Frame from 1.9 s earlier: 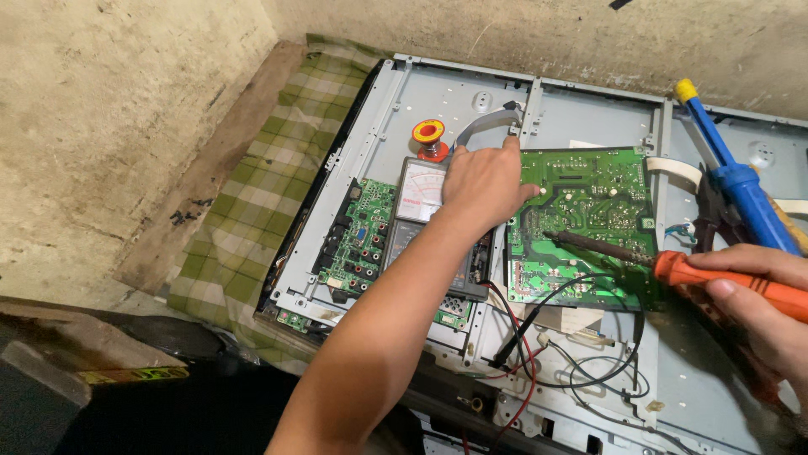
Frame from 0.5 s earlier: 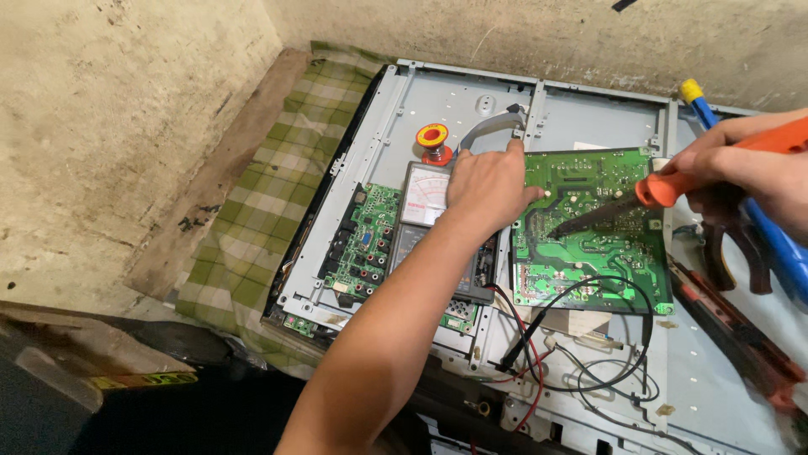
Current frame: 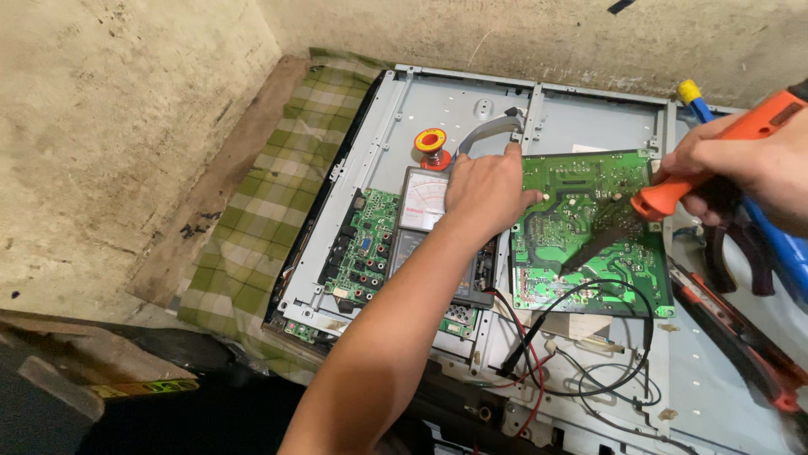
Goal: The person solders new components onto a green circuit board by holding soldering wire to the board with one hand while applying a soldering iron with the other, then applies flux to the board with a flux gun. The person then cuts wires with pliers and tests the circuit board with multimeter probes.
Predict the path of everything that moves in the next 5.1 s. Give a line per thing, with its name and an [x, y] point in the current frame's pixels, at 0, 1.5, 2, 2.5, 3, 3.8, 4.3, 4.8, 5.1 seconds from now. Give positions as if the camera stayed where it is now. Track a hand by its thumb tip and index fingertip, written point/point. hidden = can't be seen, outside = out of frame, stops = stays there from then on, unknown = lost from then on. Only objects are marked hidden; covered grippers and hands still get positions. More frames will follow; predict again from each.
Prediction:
orange-handled soldering iron: [659, 201] [691, 241] [691, 245] [690, 243] [688, 241] [684, 234] [706, 236] [686, 240] [686, 241]
right hand: [668, 157]/[667, 182] [736, 236]/[716, 225] [742, 242]/[717, 231] [736, 246]/[717, 230] [737, 244]/[714, 230] [731, 227]/[706, 222] [754, 230]/[730, 218] [730, 237]/[709, 226] [732, 240]/[710, 229]

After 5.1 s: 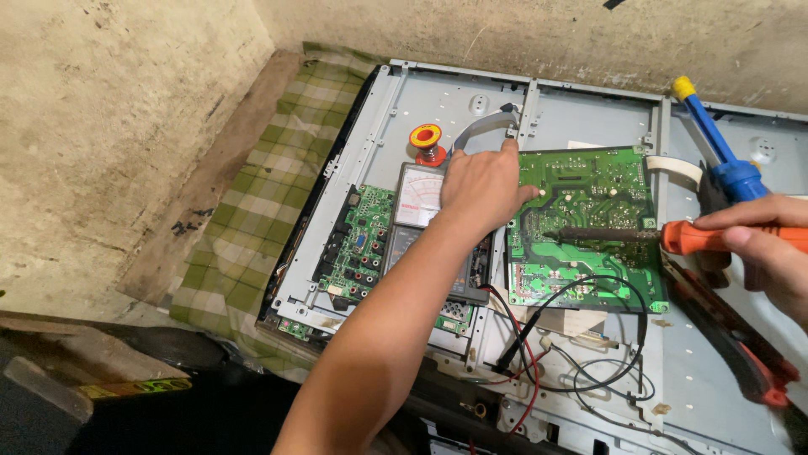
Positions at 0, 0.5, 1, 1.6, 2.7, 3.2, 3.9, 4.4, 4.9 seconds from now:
orange-handled soldering iron: [680, 238] [680, 238] [686, 237] [682, 243] [678, 249] [686, 273] [764, 234] [755, 235] [747, 238]
black multimeter probe lead: [620, 281] [620, 281] [620, 281] [620, 281] [620, 281] [620, 281] [614, 286] [609, 291] [526, 385]
left hand: [539, 193]/[509, 160] [539, 192]/[509, 156] [539, 192]/[510, 158] [538, 192]/[509, 158] [538, 192]/[508, 156] [538, 193]/[509, 159] [682, 443]/[632, 413] [608, 297]/[558, 296] outside
right hand: [726, 236]/[704, 225] [724, 234]/[700, 225] [734, 239]/[711, 224] [728, 243]/[708, 230] [725, 252]/[703, 237] [729, 301]/[710, 265] outside/[793, 231] outside/[779, 229] [799, 266]/[777, 231]

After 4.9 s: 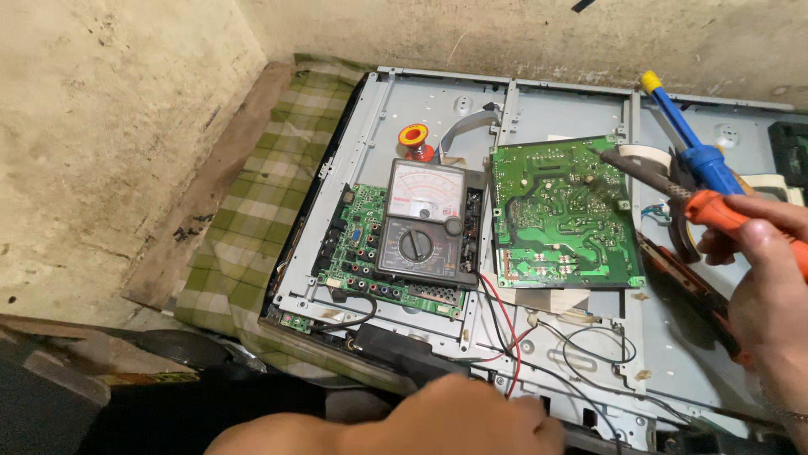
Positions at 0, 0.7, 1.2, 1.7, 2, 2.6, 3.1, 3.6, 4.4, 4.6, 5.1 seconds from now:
orange-handled soldering iron: [707, 210] [630, 269] [627, 271] [627, 272] [624, 274] [604, 291] [612, 292] [609, 293] [615, 291] [610, 290] [588, 306]
left hand: [524, 454]/[538, 445] [520, 159]/[493, 137] [521, 177]/[496, 151] stops
right hand: [751, 231]/[733, 201] [656, 289]/[645, 263] [654, 289]/[644, 268] [655, 290]/[645, 268] [651, 295]/[641, 272] [617, 317]/[610, 296] [629, 324]/[620, 289] [622, 325]/[616, 290] [634, 322]/[623, 292] [628, 322]/[617, 289] [592, 346]/[585, 316]

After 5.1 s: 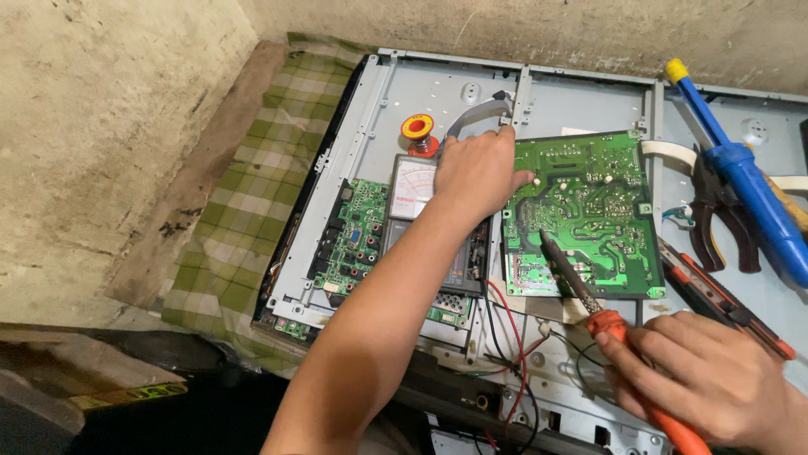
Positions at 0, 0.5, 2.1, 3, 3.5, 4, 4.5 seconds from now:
orange-handled soldering iron: [609, 327] [668, 289] hidden hidden hidden hidden hidden
green and brown power circuit board: [579, 215] [579, 215] [604, 207] [662, 139] [562, 113] [593, 112] [590, 121]
dark-handled needle-nose pliers: [710, 201] [710, 201] [710, 201] [704, 193] outside [625, 186] [638, 178]
left hand: [534, 176]/[505, 148] [533, 176]/[504, 148] [625, 285]/[611, 224] [670, 64]/[646, 73] [519, 38]/[516, 56] [571, 52]/[550, 60] [567, 61]/[552, 66]
right hand: [612, 372]/[606, 338] [692, 330]/[674, 292] outside [698, 248]/[709, 195] outside [632, 220]/[642, 211] [649, 218]/[661, 187]

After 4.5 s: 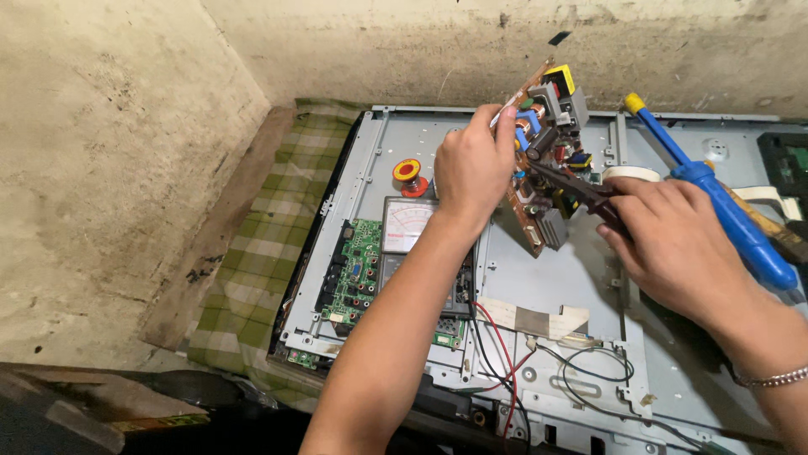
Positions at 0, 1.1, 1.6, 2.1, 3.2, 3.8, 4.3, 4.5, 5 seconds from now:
green and brown power circuit board: [540, 158] [546, 156] [539, 170] [541, 202] stops
dark-handled needle-nose pliers: [601, 202] [601, 202] [653, 181] [646, 185] [696, 175] [666, 175] [633, 194] [630, 196] [620, 198]
tiny electronic component: hidden hidden [574, 133] [587, 120] hidden [630, 106] [595, 120] [591, 120] [594, 111]
left hand: [509, 114]/[503, 117] [516, 115]/[509, 118] [484, 125]/[477, 137] [543, 134]/[542, 102] [573, 119]/[566, 104] [587, 128]/[581, 98] [593, 133]/[590, 118] [592, 133]/[586, 121] [589, 124]/[588, 102]
right hand: [603, 236]/[610, 209] [608, 230]/[622, 205] [656, 214]/[661, 191] [662, 214]/[644, 208] [694, 189]/[712, 201] [664, 204]/[672, 195] [635, 218]/[627, 190] [631, 221]/[626, 195] [620, 221]/[603, 212]

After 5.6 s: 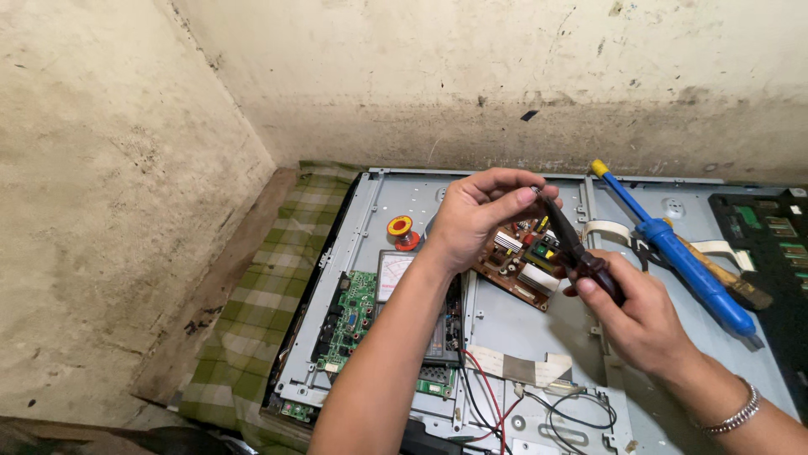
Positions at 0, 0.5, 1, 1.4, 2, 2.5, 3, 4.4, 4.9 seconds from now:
dark-handled needle-nose pliers: [582, 260] [581, 262] [578, 265] [574, 261] [569, 262] [570, 264] [572, 266] [580, 262] [635, 253]
left hand: [530, 196]/[539, 183] [527, 202]/[541, 193] [524, 200]/[536, 188] [519, 196]/[530, 182] [527, 198]/[539, 183] [529, 200]/[540, 185] [529, 203]/[541, 188] [519, 194]/[531, 180] [523, 184]/[522, 182]
right hand: [583, 284]/[573, 265] [582, 284]/[577, 266] [579, 285]/[570, 277] [578, 285]/[567, 275] [585, 287]/[564, 289] [588, 287]/[557, 281] [591, 287]/[559, 286] [601, 285]/[573, 283] [631, 269]/[660, 258]

